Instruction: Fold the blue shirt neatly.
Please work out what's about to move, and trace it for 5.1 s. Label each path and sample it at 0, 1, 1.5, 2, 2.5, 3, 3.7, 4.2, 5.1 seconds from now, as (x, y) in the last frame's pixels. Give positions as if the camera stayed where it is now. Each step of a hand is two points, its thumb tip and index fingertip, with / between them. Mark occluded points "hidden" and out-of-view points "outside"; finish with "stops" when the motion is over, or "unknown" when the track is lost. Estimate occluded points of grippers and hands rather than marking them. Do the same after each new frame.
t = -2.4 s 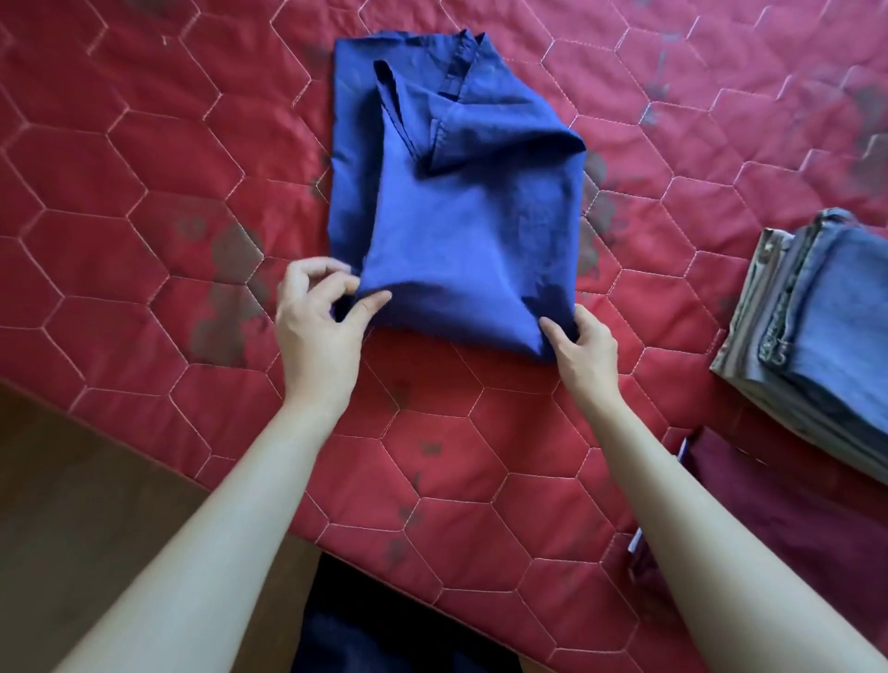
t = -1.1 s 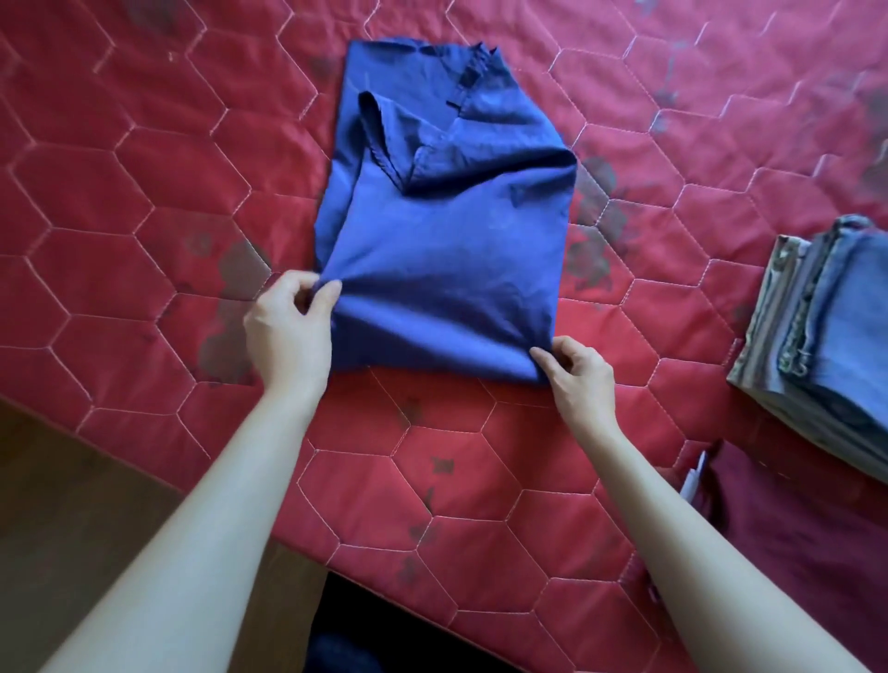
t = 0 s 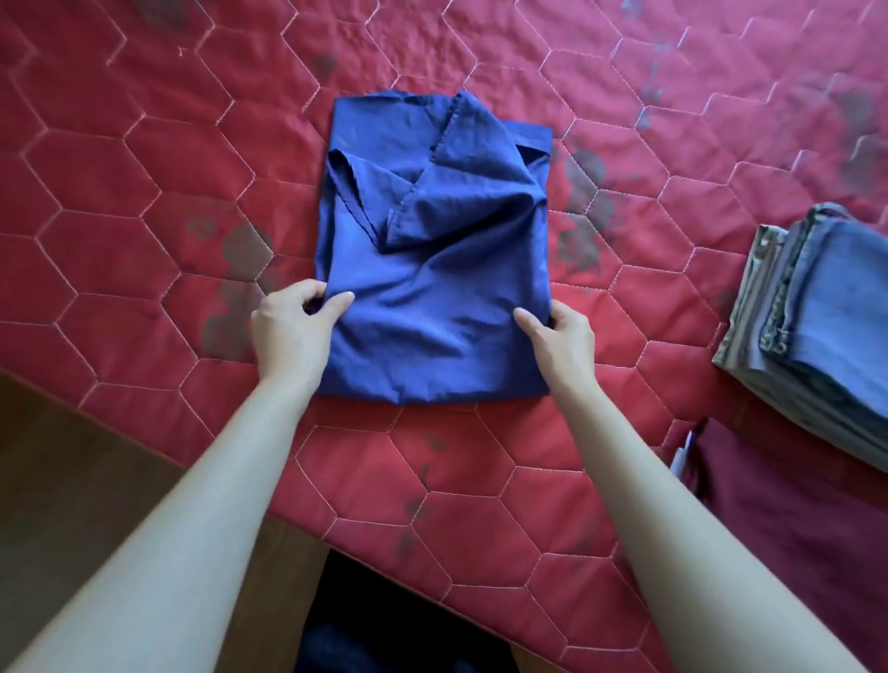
blue shirt: (436, 257) (424, 278) (424, 267) (423, 269) (429, 283) (428, 281) (423, 276) (427, 284) (424, 268)
left hand: (349, 290)/(335, 304) (341, 207)/(332, 208) (385, 215)/(383, 203) (338, 239)/(337, 256) (357, 354)/(368, 353) (354, 342)/(347, 352) (375, 311)/(385, 315) (357, 159)/(364, 164) (406, 342)/(417, 330)
right hand: (517, 311)/(534, 336) (482, 233)/(485, 225) (442, 277)/(467, 266) (475, 194)/(457, 170) (442, 234)/(380, 224) (538, 199)/(527, 199) (509, 277)/(496, 236) (505, 189)/(495, 189) (529, 162)/(504, 170)

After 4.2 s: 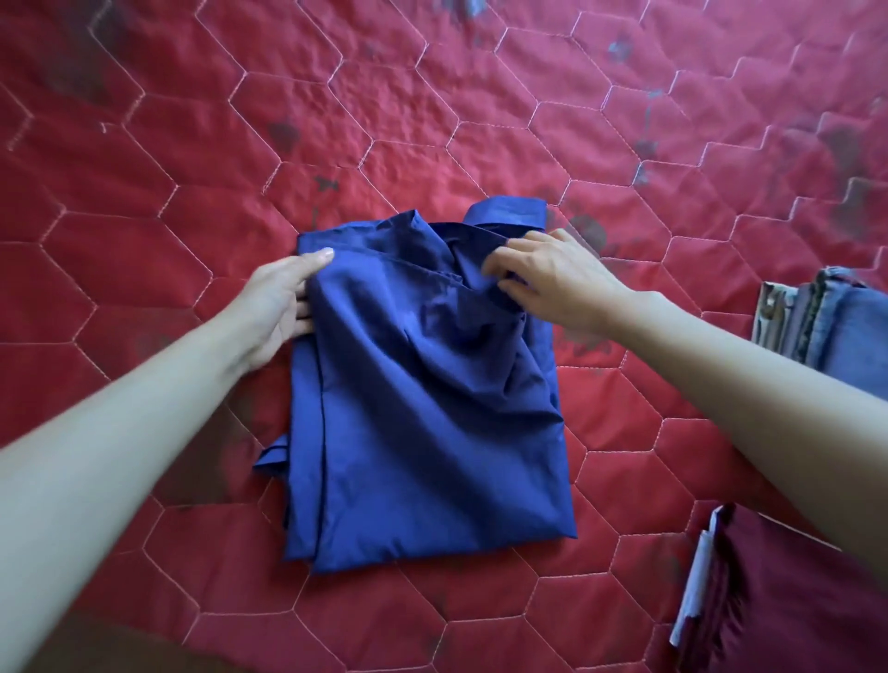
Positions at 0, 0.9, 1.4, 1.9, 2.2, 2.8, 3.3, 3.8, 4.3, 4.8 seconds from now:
blue shirt: (427, 391) (426, 386) (428, 387) (430, 393) (427, 392) (429, 382) (433, 383) (433, 365) stops
left hand: (336, 258)/(343, 260) (416, 484)/(427, 473) (404, 464)/(412, 433) (411, 454)/(408, 445) (324, 292)/(326, 287) (338, 277)/(337, 273) (326, 275)/(325, 285) (321, 241)/(317, 233) (341, 364)/(317, 331) (340, 422)/(314, 421)
right hand: (506, 277)/(493, 274) (532, 247)/(504, 257) (480, 393)/(458, 331) (503, 360)/(454, 363) (503, 365)/(518, 345) (512, 244)/(534, 243) (533, 185)/(545, 158) (543, 194)/(545, 203) (524, 315)/(539, 297) (547, 425)/(548, 418)

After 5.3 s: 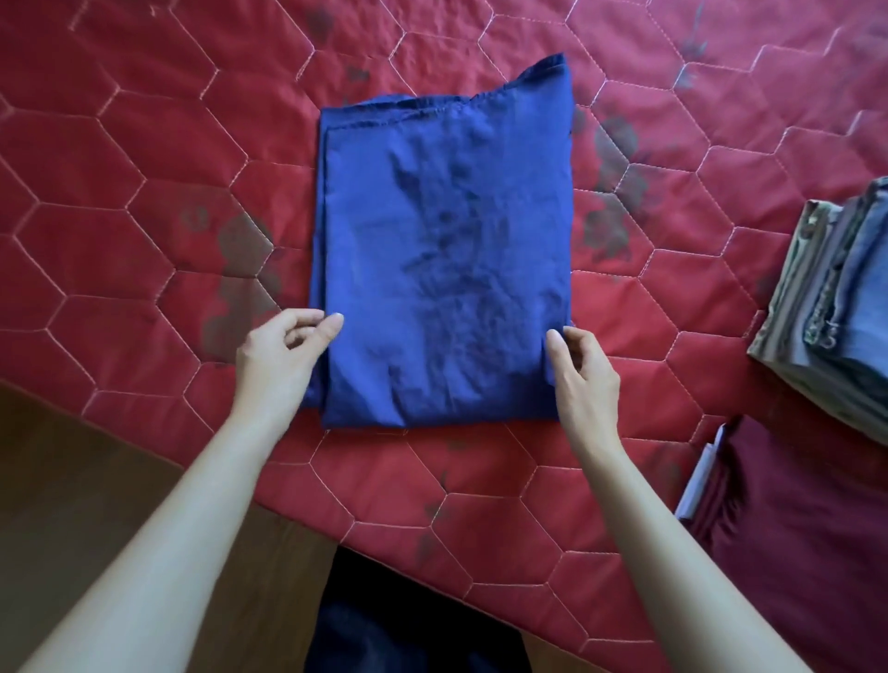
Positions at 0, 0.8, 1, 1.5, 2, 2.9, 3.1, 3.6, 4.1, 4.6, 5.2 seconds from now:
blue shirt: (444, 254) (430, 261) (431, 262) (426, 259) (424, 260) (429, 248) (434, 243) (447, 249) (442, 251) (436, 255) (431, 260)
left hand: (339, 316)/(333, 320) (318, 406)/(306, 393) (307, 400)/(296, 392) (303, 368)/(296, 360) (309, 322)/(293, 324) unknown
right hand: (552, 334)/(550, 332) (547, 424)/(555, 417) (545, 409)/(550, 398) (535, 361)/(542, 354) (520, 329)/(538, 309) (382, 281)/(374, 290) (403, 294)/(389, 296) (384, 303)/(366, 303) (391, 289)/(388, 305) (326, 287)/(299, 224) (336, 231)/(339, 229)

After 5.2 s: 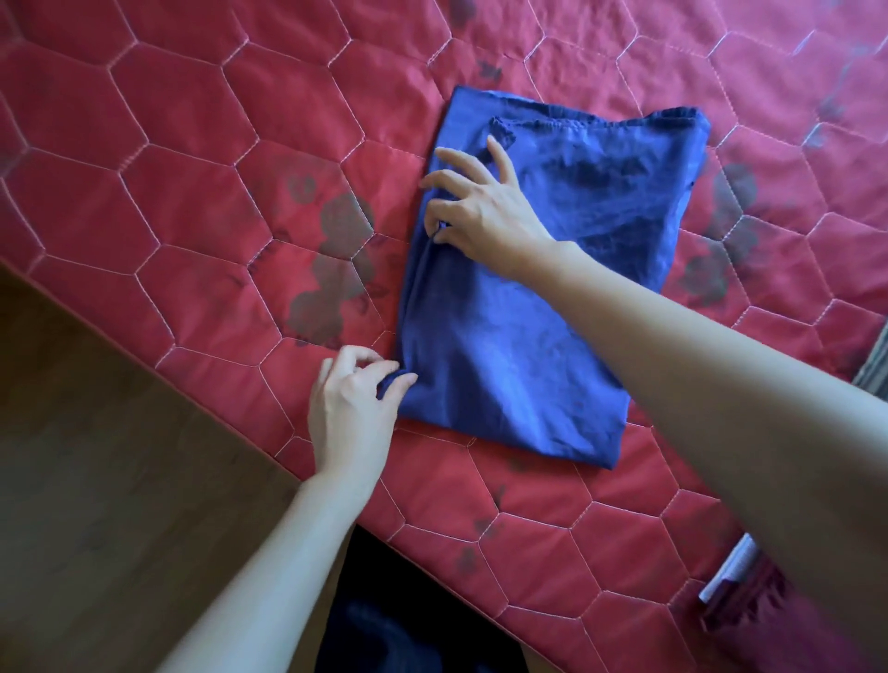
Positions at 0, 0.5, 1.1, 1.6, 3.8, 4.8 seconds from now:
blue shirt: (534, 278) (531, 277) (520, 278) (524, 275) (563, 273) (541, 215)
left hand: (407, 376)/(395, 368) (384, 366)/(383, 382) (469, 345)/(456, 293) (466, 339)/(457, 288) (416, 310)/(454, 301) (489, 201)/(480, 151)
right hand: (440, 229)/(440, 227) (411, 224)/(421, 211) (423, 134)/(424, 83) (531, 258)/(542, 213) (668, 367)/(672, 344) (594, 188)/(623, 148)

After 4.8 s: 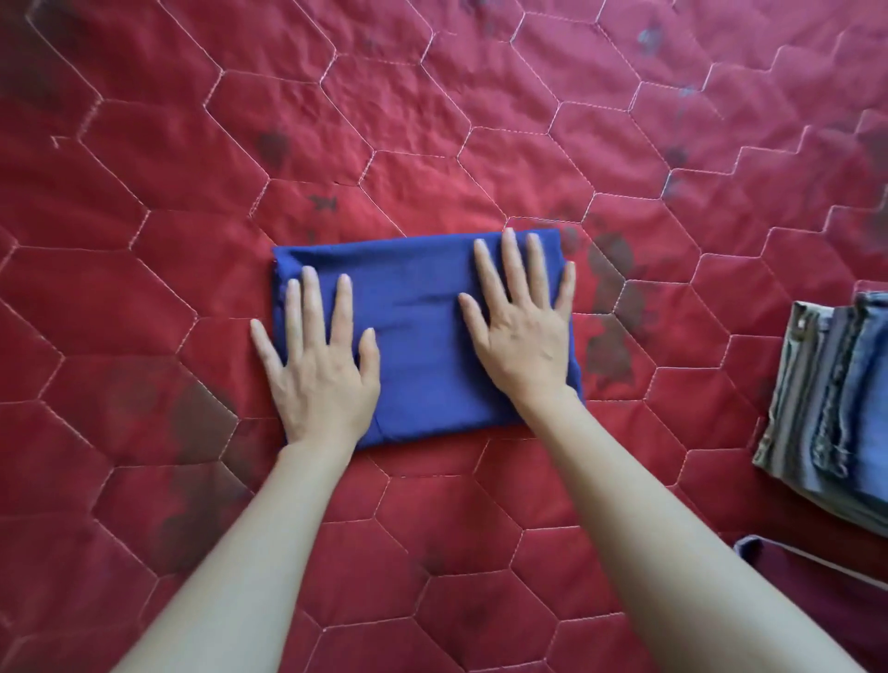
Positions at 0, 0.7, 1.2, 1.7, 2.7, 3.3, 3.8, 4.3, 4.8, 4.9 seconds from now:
blue shirt: (423, 336) (426, 369) (571, 508) outside outside (823, 664) outside outside outside outside
folded maroon and white clothes: (826, 590) (826, 590) (826, 590) (826, 590) (826, 590) (826, 590) (833, 562) outside outside outside
left hand: (363, 337)/(339, 285) (346, 368)/(329, 321) (488, 500)/(477, 439) outside outside (791, 632)/(769, 576) (782, 637)/(780, 582) outside outside outside
right hand: (471, 294)/(489, 245) (503, 357)/(538, 306) (647, 502)/(678, 449) outside outside outside outside outside outside outside

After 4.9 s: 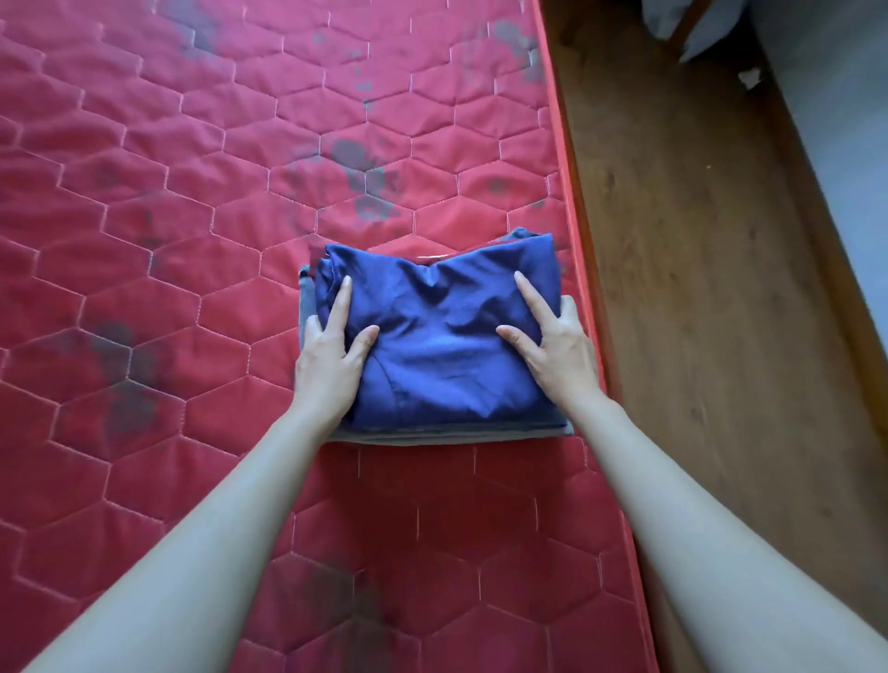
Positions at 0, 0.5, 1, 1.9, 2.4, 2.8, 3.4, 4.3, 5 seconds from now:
blue shirt: (440, 337) (440, 334) (436, 339) (434, 338) (431, 420) (428, 502) (426, 527) hidden hidden
folded maroon and white clothes: (433, 258) (437, 258) (437, 258) (431, 258) (429, 332) (425, 411) (537, 420) hidden hidden
stack of folded jeans and trousers: (444, 432) (444, 432) (444, 432) (435, 432) (431, 523) (428, 616) (431, 663) hidden hidden
left hand: (374, 321)/(343, 271) (429, 300)/(420, 264) (392, 307)/(376, 270) (371, 338)/(333, 284) (358, 432)/(323, 366) (354, 524)/(318, 445) (335, 543)/(293, 446) unknown
right hand: (500, 323)/(523, 270) (428, 298)/(429, 263) (490, 313)/(510, 274) (499, 327)/(524, 279) (498, 416)/(528, 360) (504, 511)/(532, 435) (515, 531)/(558, 443) unknown

